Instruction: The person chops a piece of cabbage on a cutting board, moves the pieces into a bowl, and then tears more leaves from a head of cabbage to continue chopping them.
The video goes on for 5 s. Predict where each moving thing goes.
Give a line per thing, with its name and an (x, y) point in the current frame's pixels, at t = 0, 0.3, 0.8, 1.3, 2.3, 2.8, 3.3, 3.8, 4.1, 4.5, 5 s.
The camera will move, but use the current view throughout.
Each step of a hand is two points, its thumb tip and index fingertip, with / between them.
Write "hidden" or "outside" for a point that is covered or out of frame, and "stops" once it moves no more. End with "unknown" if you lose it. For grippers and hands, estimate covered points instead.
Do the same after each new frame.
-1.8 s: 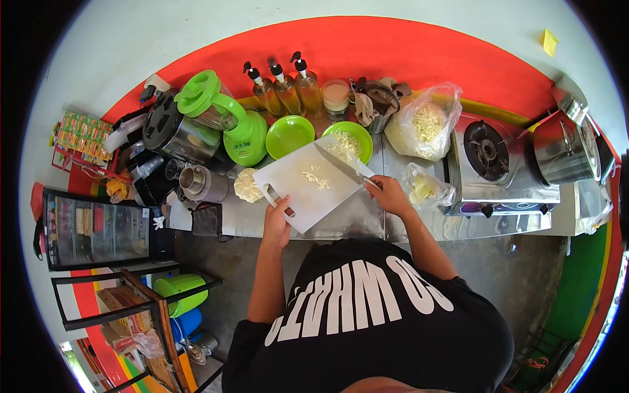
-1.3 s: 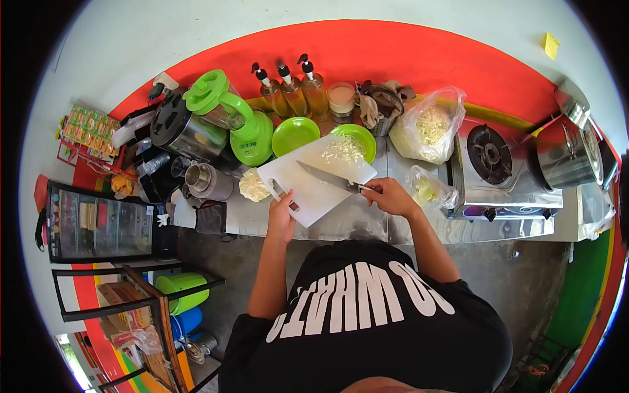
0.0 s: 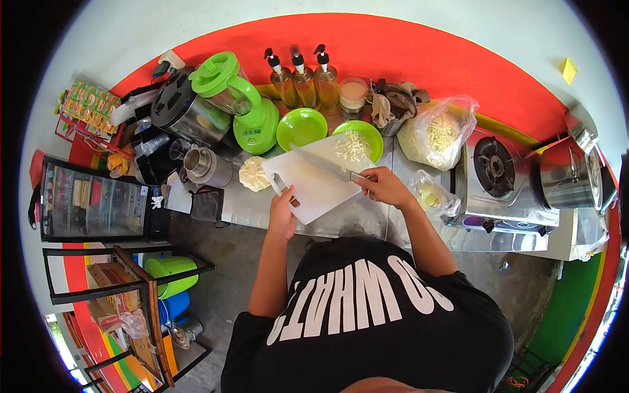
white cutting board: (319, 179) (320, 181) (318, 183) (318, 182) (318, 186) (301, 188) (294, 187) (308, 215) (316, 215) (336, 206) (339, 208)
kitchen knife: (333, 170) (359, 160) (366, 176) (338, 181) (366, 164) (376, 160) (383, 170) (355, 223) (341, 244) (348, 237) (343, 234)
left hand: (292, 185)/(300, 183) (293, 187)/(301, 185) (290, 192)/(299, 188) (293, 192)/(299, 188) (290, 197)/(296, 193) (269, 204)/(276, 199) (251, 203)/(260, 198) (254, 218)/(262, 218) (267, 215)/(271, 217) (280, 215)/(281, 199) (261, 181)/(244, 159)
right hand: (358, 178)/(360, 185) (379, 173)/(378, 181) (393, 181)/(394, 189) (369, 190)/(366, 194) (397, 181)/(394, 177) (406, 180)/(403, 174) (408, 192)/(403, 190) (373, 245)/(369, 251) (354, 273)/(349, 277) (346, 268)/(345, 269) (336, 256)/(340, 254)

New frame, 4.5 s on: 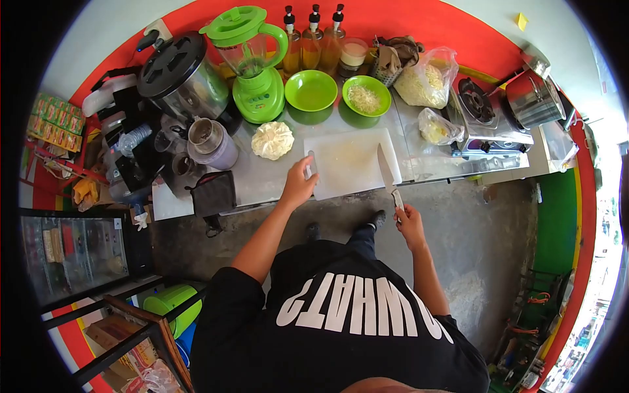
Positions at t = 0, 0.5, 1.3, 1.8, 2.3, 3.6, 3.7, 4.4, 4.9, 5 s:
kitchen knife: (388, 177) (381, 176) (372, 159) (349, 144) (349, 150) (339, 150) (341, 157) (347, 157) stops
head of cabbage: (272, 140) (275, 140) (335, 142) (336, 142) (333, 142) (328, 140) (329, 143) (337, 141) stops
left hand: (314, 174)/(309, 158) (279, 147)/(252, 130) (347, 155)/(337, 132) (338, 135)/(334, 129) (334, 135)/(330, 130) (326, 121)/(323, 122) (322, 121)/(320, 123) (342, 126)/(335, 126) stops
right hand: (396, 207)/(394, 209) (382, 200)/(382, 199) (371, 185)/(375, 184) (352, 176)/(360, 175) (352, 192)/(359, 182) (340, 174)/(345, 168) (339, 180)/(344, 176) (347, 182)/(353, 174) stops

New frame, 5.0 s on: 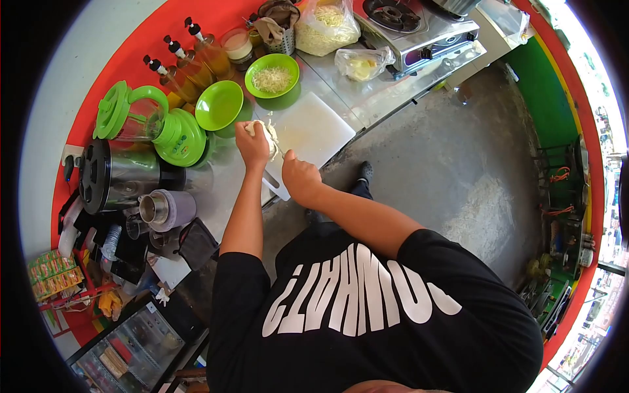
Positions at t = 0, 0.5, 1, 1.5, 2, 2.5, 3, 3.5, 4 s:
kitchen knife: (280, 149) (279, 136) (293, 137) (282, 143) (328, 127) (323, 133) (288, 150) (283, 154) (278, 155)
head of cabbage: (263, 138) (262, 140) (237, 171) (228, 186) stops
small cabbage chunk: hidden (288, 122) (288, 122) (288, 122) (284, 121) (279, 138) (268, 153) stops
left hand: (258, 122)/(252, 125) (260, 123)/(253, 124) (219, 173)/(214, 165) (210, 184)/(202, 177) (286, 130)/(276, 114) (279, 147)/(275, 131) (273, 158)/(265, 149) stops
right hand: (291, 172)/(293, 162) (303, 166)/(304, 158) (316, 161)/(320, 152) (306, 165)/(309, 156) (346, 157)/(351, 149) (344, 159)/(349, 152) (312, 166)/(317, 159) (307, 174)/(316, 169) (301, 175)/(311, 171)

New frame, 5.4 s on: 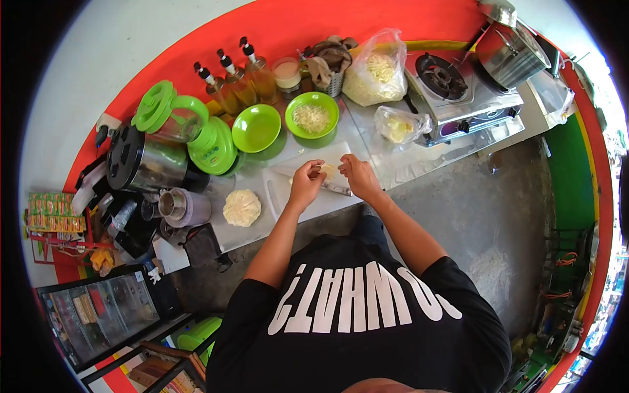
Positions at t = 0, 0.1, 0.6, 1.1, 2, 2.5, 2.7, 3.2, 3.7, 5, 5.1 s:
head of cabbage: (242, 207) (242, 207) (242, 207) (242, 207) (242, 207) (242, 207) (242, 207) (242, 207) (242, 207) (248, 194) (255, 192)
small cabbage chunk: (327, 171) (346, 162) (402, 126) hidden hidden hidden hidden hidden hidden hidden hidden
small cabbage slivers: (295, 181) (295, 181) (295, 181) (295, 181) (292, 183) (294, 185) (294, 180) (301, 129) hidden hidden hidden
left hand: (325, 175)/(324, 164) (344, 167)/(342, 154) (399, 129)/(396, 118) (388, 136)/(388, 122) (289, 186)/(282, 176) (297, 189)/(294, 183) (295, 186)/(294, 183) (307, 127)/(301, 124) (250, 172)/(243, 167) (249, 207)/(234, 189) (257, 205)/(244, 187)
right hand: (345, 164)/(342, 158) (360, 152)/(357, 150) (414, 133)/(413, 125) (414, 135)/(410, 128) (316, 164)/(306, 154) (307, 156)/(300, 154) (307, 154)/(302, 153) (332, 133)/(326, 125) (326, 161)/(321, 160) (261, 198)/(254, 180) (270, 194)/(263, 178)

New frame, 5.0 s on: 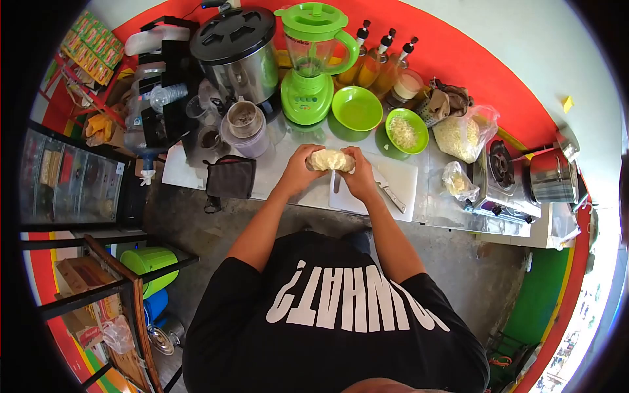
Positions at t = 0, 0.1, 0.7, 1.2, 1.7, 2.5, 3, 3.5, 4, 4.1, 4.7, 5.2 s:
head of cabbage: (330, 160) (339, 163) (350, 187) (351, 185) (350, 189) (346, 186) (346, 182) stops
left hand: (325, 172)/(322, 147) (335, 175)/(334, 152) (339, 202)/(346, 166) (339, 181)/(346, 166) (347, 175)/(346, 170) (346, 171)/(344, 168) (343, 169)/(343, 164) (344, 174)/(345, 163) (346, 165)/(346, 165) (347, 166)/(347, 166) (347, 172)/(348, 167) (340, 172)/(340, 159)
right hand: (339, 171)/(346, 152) (349, 173)/(356, 156) (362, 201)/(366, 175) (350, 200)/(370, 173) (346, 207)/(363, 178) (346, 204)/(362, 179) (348, 192)/(359, 169) (348, 184)/(356, 173) (349, 185)/(361, 179) (349, 185)/(362, 180) (355, 181)/(363, 174) (360, 176)/(363, 168)

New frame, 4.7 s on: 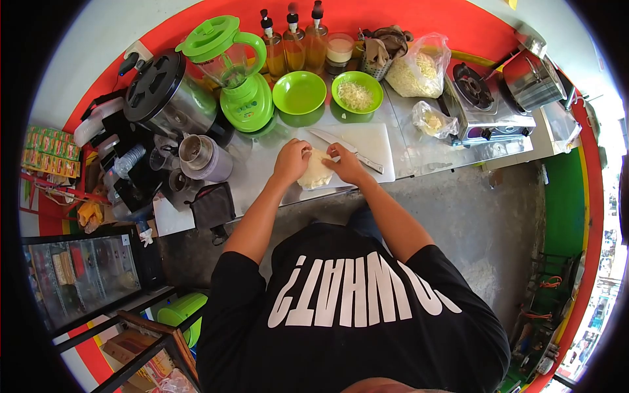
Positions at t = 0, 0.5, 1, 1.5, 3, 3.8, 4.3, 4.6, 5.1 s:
head of cabbage: (316, 169) (313, 166) (300, 155) (303, 152) (311, 157) (319, 160) (314, 163) stops
left hand: (310, 157)/(310, 152) (304, 160)/(299, 147) (293, 161)/(292, 145) (293, 156)/(292, 147) (304, 151)/(304, 142) (313, 158)/(311, 150) (303, 172)/(299, 160) (294, 165)/(294, 161) (312, 175)/(297, 157)
right hand: (322, 162)/(329, 152) (324, 156)/(325, 146) (306, 171)/(310, 146) (311, 167)/(316, 145) (319, 152)/(322, 147) (331, 155)/(333, 152) (326, 172)/(330, 157) (324, 168)/(328, 160) (319, 150)/(319, 153)

